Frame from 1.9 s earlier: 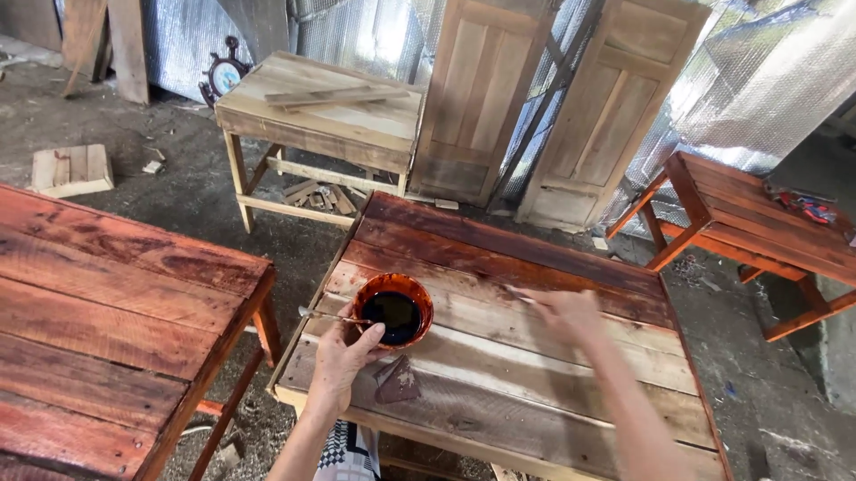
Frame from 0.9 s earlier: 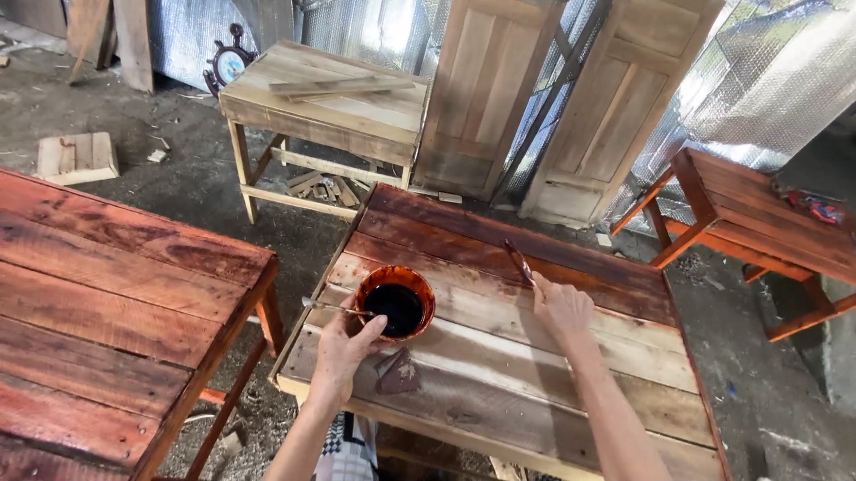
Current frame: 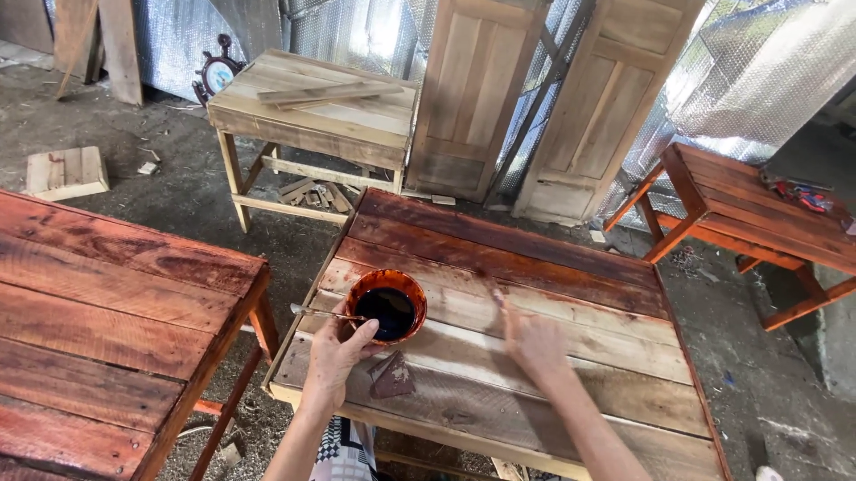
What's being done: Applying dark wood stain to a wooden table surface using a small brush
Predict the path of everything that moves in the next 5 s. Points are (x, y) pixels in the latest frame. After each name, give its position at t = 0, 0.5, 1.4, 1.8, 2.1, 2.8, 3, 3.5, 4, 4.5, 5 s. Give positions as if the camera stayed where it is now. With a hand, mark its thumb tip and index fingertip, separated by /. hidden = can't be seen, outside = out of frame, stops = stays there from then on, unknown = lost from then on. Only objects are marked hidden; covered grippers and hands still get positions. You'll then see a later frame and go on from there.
small stain-coated brush: (496, 295) (591, 319) (581, 325) (577, 327) (534, 317) (444, 324) (444, 325) (445, 322) (450, 318) (447, 297) (455, 314)
thin brush with pale tip: (326, 314) (326, 314) (327, 315) (325, 314) (329, 314) (342, 308) (342, 306) (339, 307) (333, 312) stops
right hand: (504, 316)/(505, 295) (595, 336)/(599, 357) (589, 352)/(595, 351) (592, 351)/(589, 338) (547, 349)/(537, 339) (468, 353)/(455, 339) (470, 351)/(455, 337) (470, 353)/(457, 337) (473, 339)/(457, 327) (472, 311)/(462, 300) (481, 331)/(466, 319)

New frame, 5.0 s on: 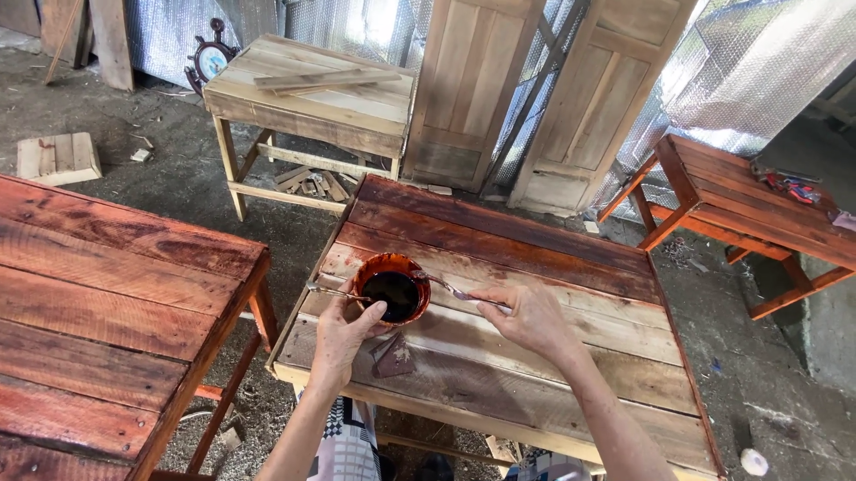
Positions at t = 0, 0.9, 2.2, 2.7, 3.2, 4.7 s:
small stain-coated brush: (456, 293) (622, 309) (668, 307) (655, 325) (574, 307) (611, 291)
left hand: (382, 304)/(356, 275) (384, 304)/(364, 276) (374, 299)/(366, 295) (375, 296)/(369, 302) (374, 295)/(344, 278) (372, 299)/(339, 277)
right hand: (481, 309)/(467, 298) (633, 329)/(625, 322) (672, 321)/(673, 318) (656, 332)/(659, 368) (585, 321)/(572, 309) (571, 320)/(610, 310)

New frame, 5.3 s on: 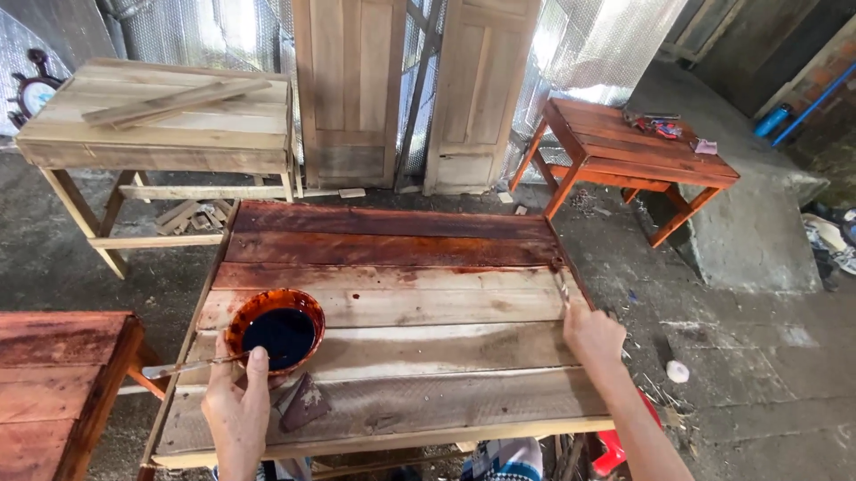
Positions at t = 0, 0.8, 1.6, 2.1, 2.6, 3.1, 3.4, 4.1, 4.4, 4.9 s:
small stain-coated brush: (560, 285) (565, 265) (541, 287) (532, 297) (456, 292) (362, 274) (353, 252) (343, 286) (386, 264) (455, 258)
left hand: (256, 350)/(211, 338) (257, 350)/(214, 335) (257, 347)/(213, 334) (256, 348)/(214, 339) (253, 350)/(211, 333) (253, 354)/(219, 328) (251, 352)/(226, 333) (250, 357)/(225, 334) (252, 354)/(253, 350) (249, 354)/(219, 328)
right hand: (568, 309)/(576, 309) (571, 279)/(573, 299) (547, 301)/(559, 310) (537, 318)/(539, 331) (469, 315)/(460, 295) (381, 289)/(385, 300) (351, 284)/(365, 287) (369, 311)/(355, 293) (400, 286)/(396, 298) (463, 276)/(465, 293)

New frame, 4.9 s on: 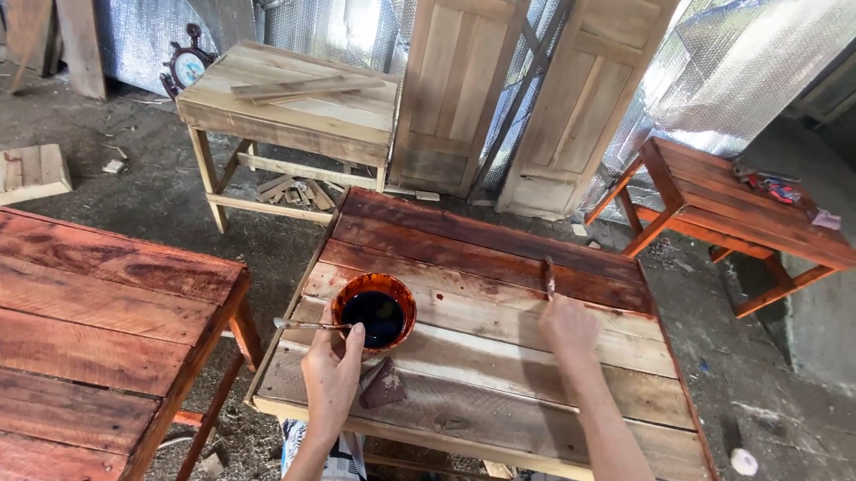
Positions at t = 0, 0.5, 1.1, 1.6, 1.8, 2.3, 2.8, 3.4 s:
orange bowl of wood stain: (373, 313) (373, 313) (367, 320) (350, 327) (351, 327) (353, 326) (351, 328) (345, 328)
small stain-coated brush: (550, 282) (520, 275) (422, 279) (403, 274) (505, 302) (446, 312) (531, 320) (387, 246)
thin brush with pale tip: (312, 325) (313, 325) (301, 327) (281, 335) stops
left hand: (358, 327)/(334, 298) (359, 327)/(355, 346) (347, 332)/(348, 329) (331, 340)/(313, 312) (329, 340)/(307, 311) (332, 337)/(306, 310) (330, 340)/(299, 314) (322, 340)/(298, 314)
right hand: (555, 302)/(553, 319) (523, 290)/(525, 312) (432, 303)/(433, 301) (419, 298)/(414, 304) (510, 324)/(517, 335) (459, 343)/(455, 326) (530, 329)/(539, 371) (408, 271)/(401, 270)

